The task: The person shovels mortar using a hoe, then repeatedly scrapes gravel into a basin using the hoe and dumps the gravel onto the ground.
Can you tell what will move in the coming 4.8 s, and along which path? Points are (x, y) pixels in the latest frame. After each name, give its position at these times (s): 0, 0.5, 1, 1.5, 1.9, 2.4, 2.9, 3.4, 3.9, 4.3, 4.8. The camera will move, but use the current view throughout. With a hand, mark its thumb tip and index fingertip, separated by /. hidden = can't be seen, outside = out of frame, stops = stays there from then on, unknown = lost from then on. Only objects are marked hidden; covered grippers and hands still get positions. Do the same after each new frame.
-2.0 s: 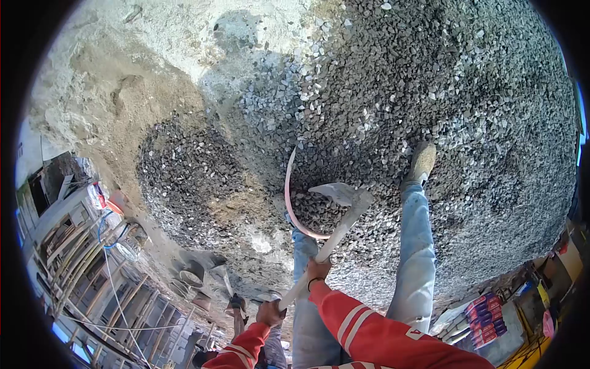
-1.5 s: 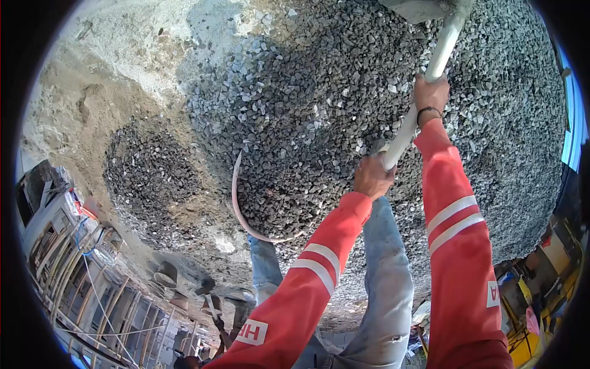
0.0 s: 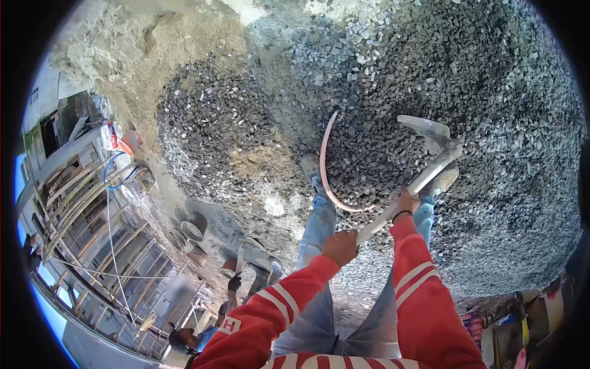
hoe with pale wooden handle: (424, 177) (387, 222) (490, 186) (406, 206) (461, 179) (480, 135) stops
broken orange-pink plastic basin: (361, 161) (361, 161) (361, 161) (361, 161) (361, 161) (361, 161) (358, 166) (377, 171) (375, 170) (354, 233) (153, 361)
left hand: (355, 247)/(351, 237) (292, 275)/(289, 265) (431, 230)/(425, 223) (314, 248)/(314, 236) (394, 251)/(388, 239) (329, 142)/(319, 144) (330, 130)/(325, 127) (339, 162)/(337, 171) (342, 165)/(337, 175) (294, 237)/(310, 235) (144, 344)/(165, 342)
right hand: (401, 184)/(405, 188) (345, 228)/(351, 231) (472, 187)/(471, 192) (374, 203)/(375, 207) (437, 188)/(439, 192) (414, 193)/(410, 196) (389, 196)/(386, 194) (418, 188)/(415, 190) (419, 184)/(416, 181) (450, 241)/(449, 225) unknown

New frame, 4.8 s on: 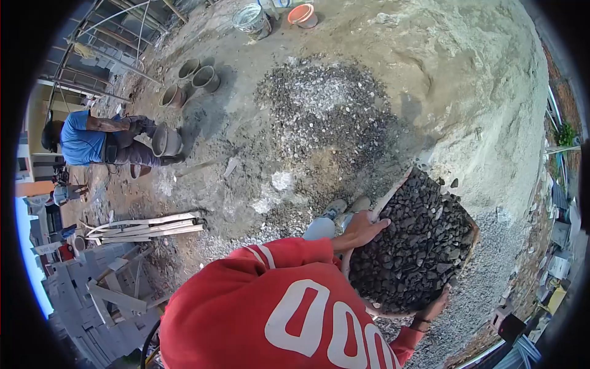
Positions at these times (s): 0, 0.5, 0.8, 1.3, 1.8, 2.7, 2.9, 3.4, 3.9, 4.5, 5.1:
broken orange-pink plastic basin: (408, 244) (345, 184) (293, 150) (289, 110) (317, 132) (289, 127) (301, 135) (332, 187) (402, 227) (385, 250) (389, 264)
left hand: (387, 221)/(375, 228) (309, 166)/(310, 178) (258, 142)/(260, 151) (254, 83)/(257, 90) (286, 98)/(286, 106) (262, 93)/(264, 98) (268, 101)/(271, 106) (287, 151)/(291, 154) unknown
right hand: (450, 283)/(444, 278) (383, 160)/(392, 175) (320, 121)/(335, 134) (326, 95)/(334, 108) (361, 126)/(363, 138) (336, 129)/(336, 131) (348, 138)/(346, 140) (382, 190)/(381, 195) (420, 238)/(423, 241) (394, 267)/(407, 266) (387, 276)/(397, 276)

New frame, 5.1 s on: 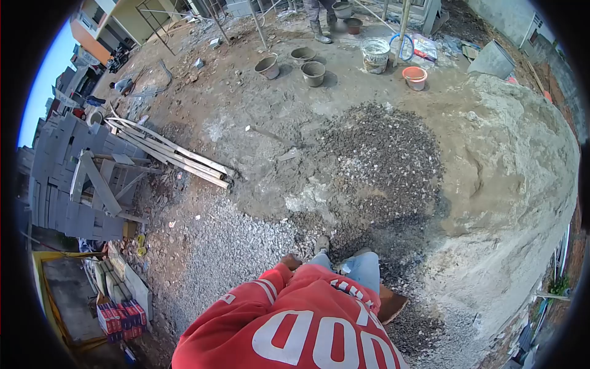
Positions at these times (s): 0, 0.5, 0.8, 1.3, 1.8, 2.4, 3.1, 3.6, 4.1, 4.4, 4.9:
hoe with pale wooden handle: (366, 341) (366, 341) (366, 341) (366, 341) (366, 341) (366, 341) (364, 341) (379, 361) outside (418, 351) (462, 368)
broken orange-pink plastic basin: (389, 304) (406, 284) (411, 278) (401, 291) (404, 273) (370, 248) (382, 295) (396, 307) (395, 326) stops
left hand: (303, 263)/(298, 256) (328, 240)/(325, 239) (317, 256)/(315, 255) (308, 269)/(309, 269) (308, 238)/(308, 237) (355, 238)/(357, 232) (377, 296)/(380, 289) (396, 309)/(399, 304) (405, 368)/(401, 362) (408, 354)/(409, 347) outside/(437, 367)
right hand: (382, 313)/(389, 318) (413, 297)/(419, 299) (419, 298)/(427, 297) (411, 295)/(415, 298) (422, 287)/(433, 287) (380, 324)/(379, 324) (340, 347)/(342, 352) (358, 365)/(357, 367) (400, 362)/(395, 362) (418, 348)/(415, 346) (466, 365)/(464, 366)

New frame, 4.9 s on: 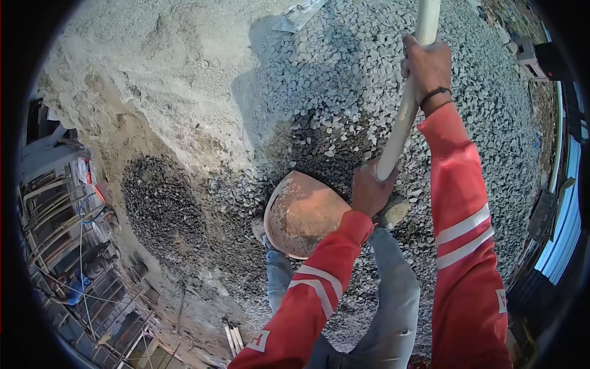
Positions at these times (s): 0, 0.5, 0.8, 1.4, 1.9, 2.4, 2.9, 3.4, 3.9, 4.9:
hoe with pale wooden handle: (423, 42) (386, 127) (362, 177) (395, 191) (478, 116) (418, 175) (313, 251) (447, 153) (391, 148) (353, 200)
left hand: (394, 171)/(386, 175) (345, 224)/(341, 216) (313, 256)/(309, 245) (329, 280)/(327, 273) (441, 197)/(433, 198) (361, 252)/(354, 247) (268, 304)/(263, 301) (362, 231)/(359, 217) (344, 234)/(338, 229) (291, 278)/(289, 269)
right hand: (399, 42)/(404, 49) (376, 136)/(384, 139) (350, 183)/(356, 188) (366, 212)/(375, 212) (470, 112)/(474, 117) (403, 182)/(409, 184) (298, 256)/(307, 254) (419, 149)/(426, 154) (378, 153)/(386, 156) (314, 213)/(323, 215)

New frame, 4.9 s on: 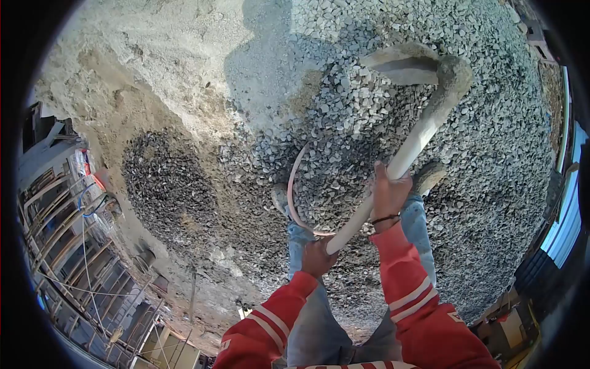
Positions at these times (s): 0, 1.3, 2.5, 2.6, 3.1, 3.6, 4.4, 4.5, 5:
hoe with pale wooden handle: (411, 148) (419, 210) (415, 182) (415, 182) (415, 182) (415, 182) hidden hidden hidden
broken orange-pink plastic basin: (332, 189) (332, 189) (310, 211) (302, 219) (289, 224) (293, 228) (184, 301) (180, 300) (160, 264)
left hand: (336, 247)/(333, 237) (347, 294)/(340, 289) (276, 218)/(270, 213) (270, 229)/(262, 223) (260, 207)/(254, 212) (268, 219)/(263, 218) (185, 314)/(194, 314) (179, 319)/(184, 316) (160, 286)/(167, 285)
right hand: (377, 160)/(385, 163) (409, 225)/(415, 223) (332, 239)/(330, 241) (321, 249)/(321, 250) (334, 237)/(328, 238) (325, 238)/(325, 237) (155, 299)/(164, 299) (155, 293)/(162, 290) (129, 247)/(138, 238)

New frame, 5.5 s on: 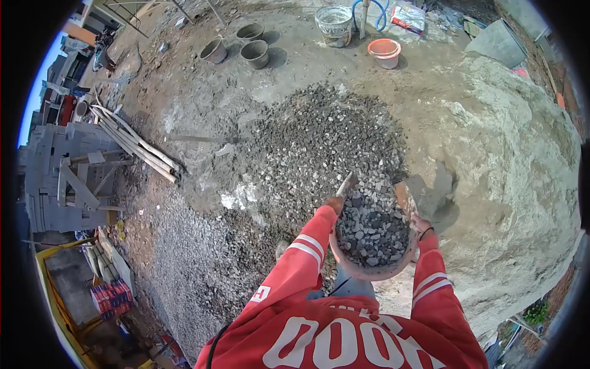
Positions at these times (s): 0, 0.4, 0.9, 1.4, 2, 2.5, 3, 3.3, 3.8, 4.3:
broken orange-pink plastic basin: (372, 229) (354, 185) (351, 180) (364, 201) (373, 299) (351, 357) hidden hidden hidden (433, 173)
left hand: (337, 197)/(335, 198) (307, 158)/(303, 163) (316, 146)/(316, 152) (321, 162)/(327, 166) unknown
right hand: (412, 209)/(411, 218) (394, 161)/(398, 161) (401, 164)/(400, 167) (415, 210)/(412, 203) (384, 328)/(396, 325) (336, 348)/(339, 348) (480, 237)/(480, 234) (506, 171)/(506, 170) (490, 160)/(490, 162) (473, 67)/(475, 68)

